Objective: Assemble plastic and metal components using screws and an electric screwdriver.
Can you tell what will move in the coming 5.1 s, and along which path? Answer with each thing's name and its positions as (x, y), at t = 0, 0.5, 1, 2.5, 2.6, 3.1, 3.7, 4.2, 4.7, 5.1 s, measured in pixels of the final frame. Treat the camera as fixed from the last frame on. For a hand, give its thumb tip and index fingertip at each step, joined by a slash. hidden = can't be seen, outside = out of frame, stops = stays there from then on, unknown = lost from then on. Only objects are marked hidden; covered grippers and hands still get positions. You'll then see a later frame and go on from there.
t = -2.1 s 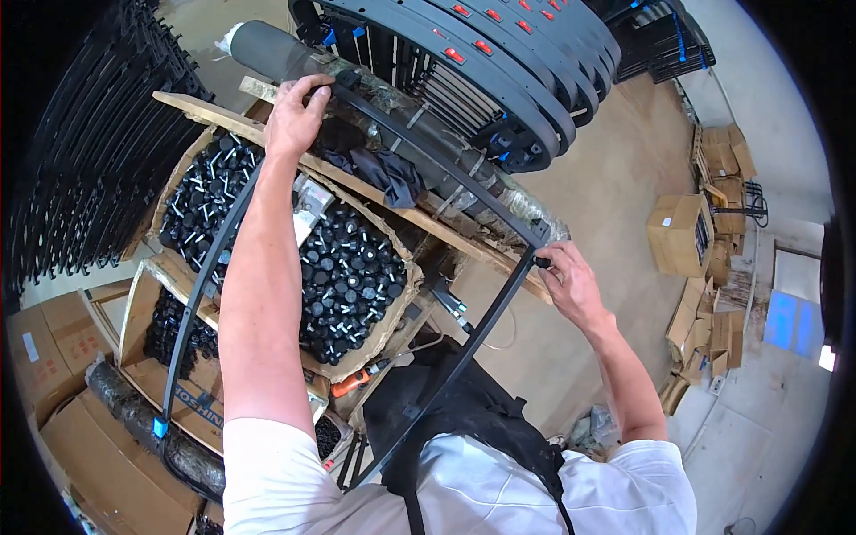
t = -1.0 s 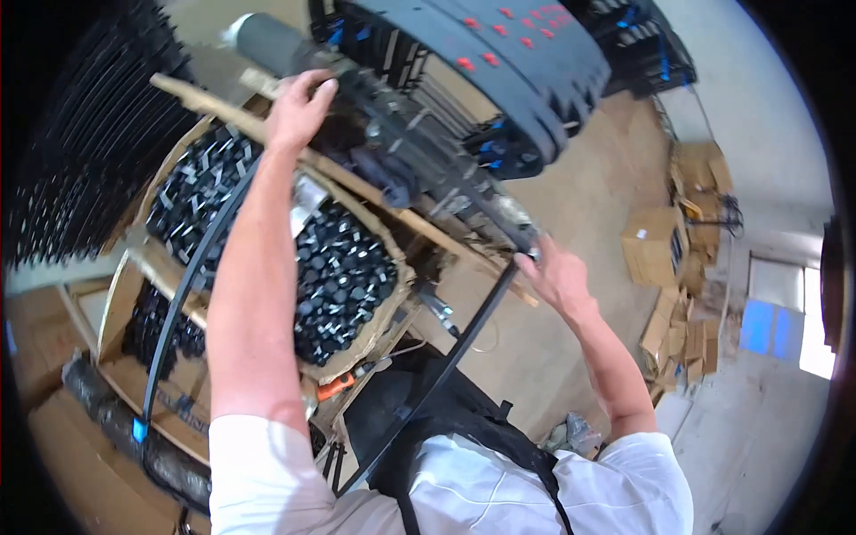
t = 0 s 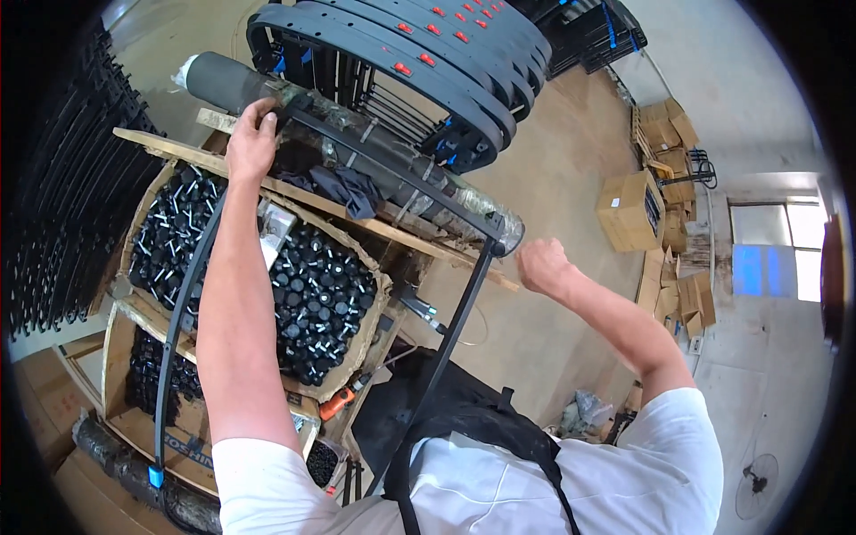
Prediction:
black knob screw: hidden hidden hidden (106, 290) (105, 355) (282, 461) (321, 498) (350, 495) (399, 463) (412, 457)
black knob screw: hidden hidden hidden hidden (243, 247) (240, 289) (165, 331) (158, 335) (153, 339) (155, 331)
left hand: (274, 113)/(273, 102) (282, 121)/(270, 97) (217, 112)/(186, 103) (134, 276)/(123, 267) (132, 337)/(122, 322) (299, 453)/(281, 436) (337, 485)/(319, 471) (362, 483)/(341, 473) (412, 455)/(393, 443) (418, 451)/(410, 436)
right hand: (517, 260)/(518, 260) (510, 260)/(517, 253) (492, 252)/(509, 251) (261, 257)/(254, 246) (245, 255)/(237, 244) (238, 299)/(233, 282) (171, 335)/(159, 329) (151, 344)/(157, 315) (148, 348)/(144, 326) (156, 334)/(156, 319)

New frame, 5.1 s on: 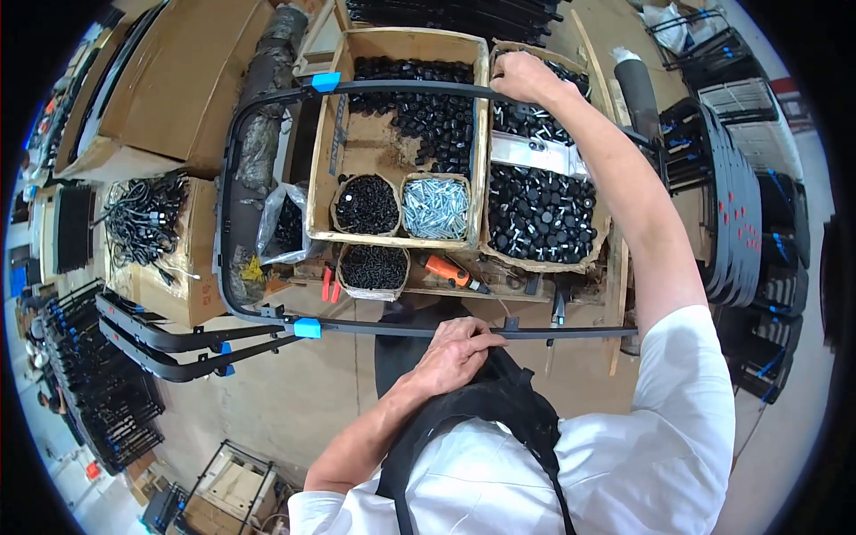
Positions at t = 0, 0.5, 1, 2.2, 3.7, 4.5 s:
left hand: (484, 355)/(500, 339) (488, 352)/(504, 341) (489, 350)/(494, 328) (495, 348)/(499, 323) (345, 271)/(339, 240) (85, 204)/(97, 197)
right hand: (500, 81)/(503, 80) (495, 77)/(515, 84) (497, 75)/(523, 76) (524, 84)/(527, 81) (493, 111)/(503, 95) (514, 346)/(538, 323)

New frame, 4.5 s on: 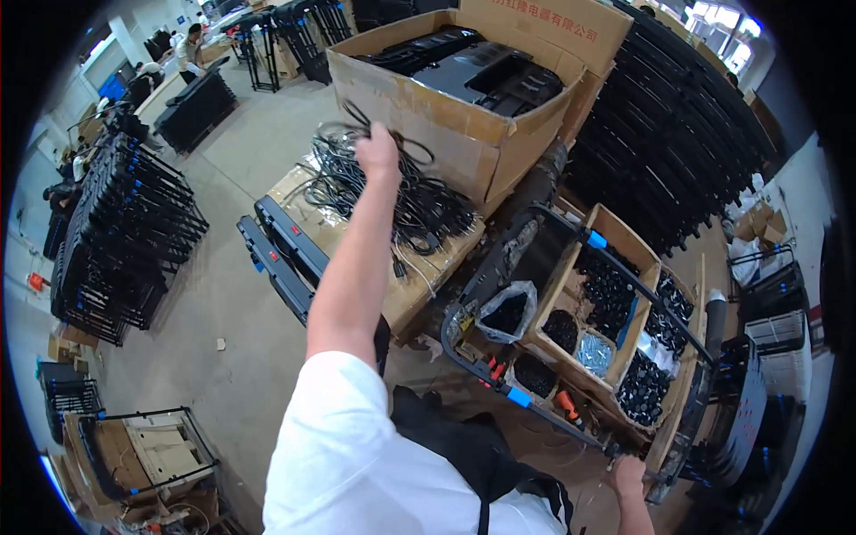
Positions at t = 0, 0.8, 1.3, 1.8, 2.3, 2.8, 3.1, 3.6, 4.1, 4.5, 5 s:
black power cord: (380, 142) (546, 384) (544, 385) (545, 384) (547, 430) (562, 447) (570, 469) (525, 477) (476, 439) (470, 434) (466, 425)
left hand: (377, 122)/(383, 132) (541, 410)/(543, 406) (536, 409)/(541, 406) (534, 411)/(538, 409) (506, 452)/(513, 436) (516, 383)/(557, 349) (528, 426)/(539, 403) (489, 419)/(500, 416) (457, 372)/(462, 378) stops
right hand: (603, 465)/(623, 453) (619, 456)/(620, 455) (616, 460)/(614, 462) (597, 452)/(609, 446) (592, 371)/(578, 367) (561, 461)/(553, 448) (568, 486)/(557, 475) (535, 493)/(518, 497) (484, 449)/(471, 456) (481, 447)/(468, 453) (477, 445)/(463, 453)

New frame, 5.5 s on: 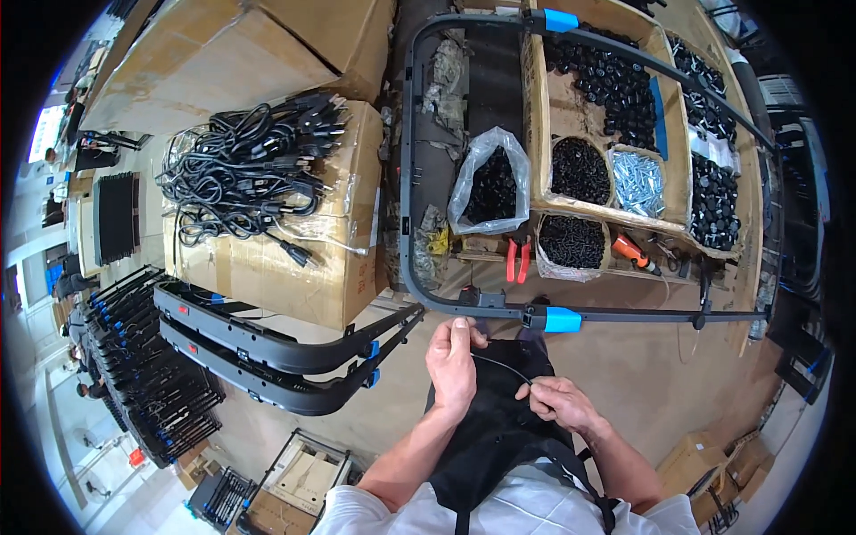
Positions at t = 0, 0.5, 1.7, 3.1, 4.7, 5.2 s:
black power cord: (508, 370) (508, 370) (498, 367) (476, 298) (462, 268) (469, 269)
left hand: (460, 319)/(474, 325) (463, 319)/(472, 326) (459, 320)/(463, 325) (466, 337)/(477, 329) (467, 303)/(478, 300) (471, 297)/(478, 296)
right hand: (534, 387)/(521, 399) (532, 386)/(520, 400) (520, 386)/(505, 397) (505, 216)/(498, 234) (443, 210)/(445, 214) (503, 187)/(507, 186)

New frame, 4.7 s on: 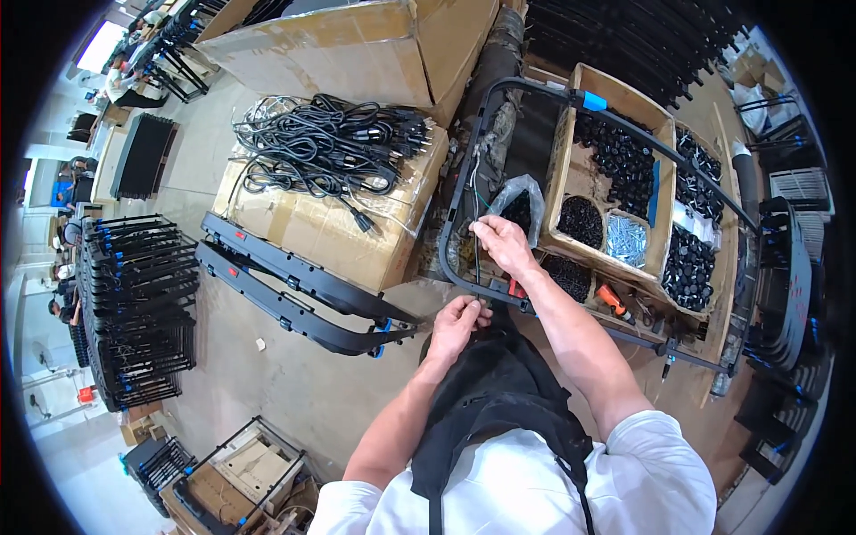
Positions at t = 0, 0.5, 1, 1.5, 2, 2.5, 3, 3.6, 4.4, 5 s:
black power cord: (477, 274) (485, 277) (489, 280) (487, 291) (485, 288) (484, 301) (484, 303) (477, 314) (476, 315) (484, 310)
small black cord clip: hidden hidden hidden (531, 250) (533, 270) (477, 318) (475, 322) (463, 323) (463, 324) (470, 325)
left hand: (475, 303)/(483, 304) (479, 299)/(483, 301) (482, 301)/(489, 291) (479, 312)/(482, 318) (477, 312)/(477, 318) (474, 310)/(474, 316) (475, 317)/(477, 327) (463, 325)/(468, 325) (463, 326)/(469, 325) (460, 325)/(462, 327)
right hand: (475, 226)/(473, 231) (522, 221)/(524, 221) (517, 225)/(518, 221) (537, 255)/(534, 249) (536, 278)/(530, 267) (483, 313)/(474, 314) (482, 328)/(479, 314) (468, 319)/(466, 313) (469, 328)/(463, 321) (475, 344)/(474, 328)

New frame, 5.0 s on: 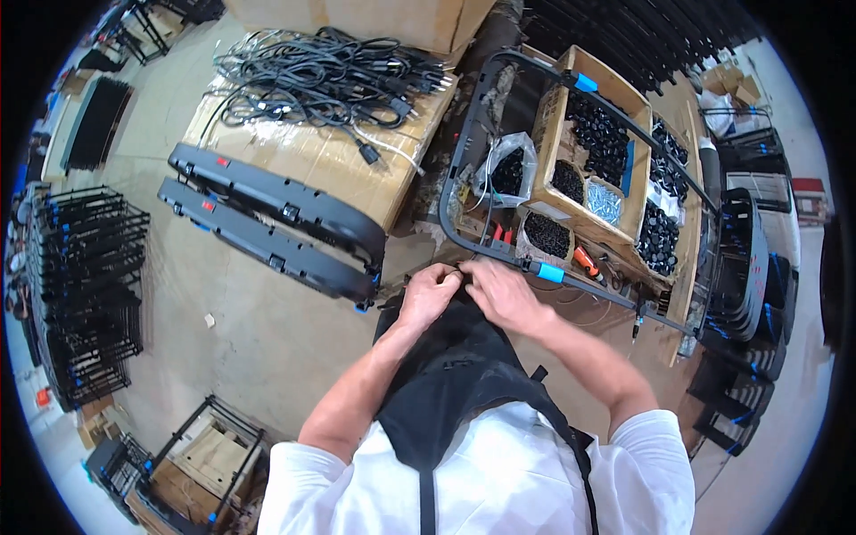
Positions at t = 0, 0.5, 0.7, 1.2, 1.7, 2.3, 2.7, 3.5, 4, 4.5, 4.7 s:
black power cord: (471, 263) (456, 269) (459, 266) (450, 261) (438, 250) (445, 259) (439, 253) (433, 259) stops
small black cord clip: (464, 276) (457, 276) (465, 275) (464, 272) (465, 266) (475, 256) (475, 254) hidden hidden hidden hidden
red-handled pliers: (502, 234) (495, 234) (489, 286) (478, 306) (482, 307) (471, 298) (467, 284) (493, 288) (488, 241) (483, 247) (483, 247)
left hand: (455, 274)/(454, 279) (453, 278)/(457, 282) (459, 274)/(466, 280) (461, 273)/(467, 284) (461, 269)/(462, 266) (485, 225)/(462, 219) (492, 211)/(472, 209) (492, 213)/(483, 203) (500, 62)/(500, 58) outside outside
right hand: (474, 293)/(472, 277) (489, 242)/(493, 250) (478, 295)/(485, 293) (479, 331)/(495, 292) (483, 330)/(496, 283) (463, 323)/(480, 279) (448, 305)/(473, 269) (484, 299)/(487, 294) (478, 243)/(472, 252) (543, 321)/(540, 317) (559, 338)/(557, 341)

